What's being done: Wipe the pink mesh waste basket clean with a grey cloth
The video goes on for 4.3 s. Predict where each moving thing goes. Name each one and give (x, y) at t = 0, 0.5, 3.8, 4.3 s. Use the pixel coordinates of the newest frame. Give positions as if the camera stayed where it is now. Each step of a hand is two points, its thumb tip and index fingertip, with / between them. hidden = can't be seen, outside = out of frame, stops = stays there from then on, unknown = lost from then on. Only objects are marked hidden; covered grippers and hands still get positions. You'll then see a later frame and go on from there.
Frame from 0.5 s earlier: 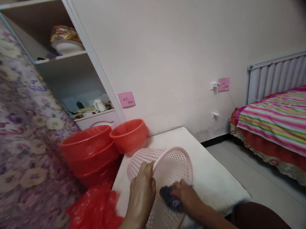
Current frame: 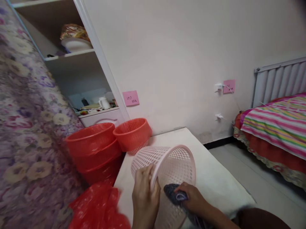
pink mesh waste basket: (164, 177) (164, 177) (177, 172) (177, 179)
grey cloth: (176, 195) (170, 205) (182, 193) (196, 167)
left hand: (155, 180)/(154, 166) (146, 208)/(145, 187) (176, 194)/(174, 169) (167, 203)/(171, 176)
right hand: (185, 203)/(174, 194) (180, 209)/(169, 204) (181, 200)/(173, 184) (206, 178)/(194, 164)

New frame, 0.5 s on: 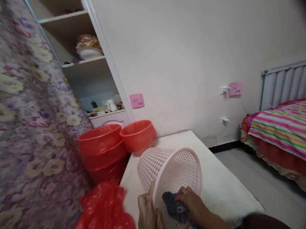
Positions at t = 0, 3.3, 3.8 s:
pink mesh waste basket: (169, 177) (182, 173) (182, 179)
grey cloth: (175, 206) (187, 195) (201, 170)
left hand: (152, 206)/(151, 186) (182, 194)/(179, 170) (173, 202)/(177, 176)
right hand: (185, 211)/(174, 205) (186, 202)/(178, 185) (212, 181)/(199, 166)

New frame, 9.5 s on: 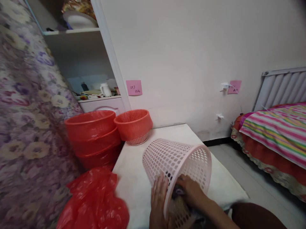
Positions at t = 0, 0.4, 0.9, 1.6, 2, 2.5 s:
grey cloth: (178, 191) (180, 198) (180, 180) (179, 182) (175, 195) (182, 181)
left hand: (169, 207)/(166, 183) (167, 206)/(168, 181) (158, 195)/(162, 171) (171, 192)/(172, 171) (166, 205)/(166, 183) (166, 198)/(169, 175)
right hand: (182, 195)/(173, 185) (175, 205)/(167, 183) (190, 187)/(179, 175) (188, 187)/(179, 177) (178, 203)/(169, 186) (192, 186)/(181, 177)

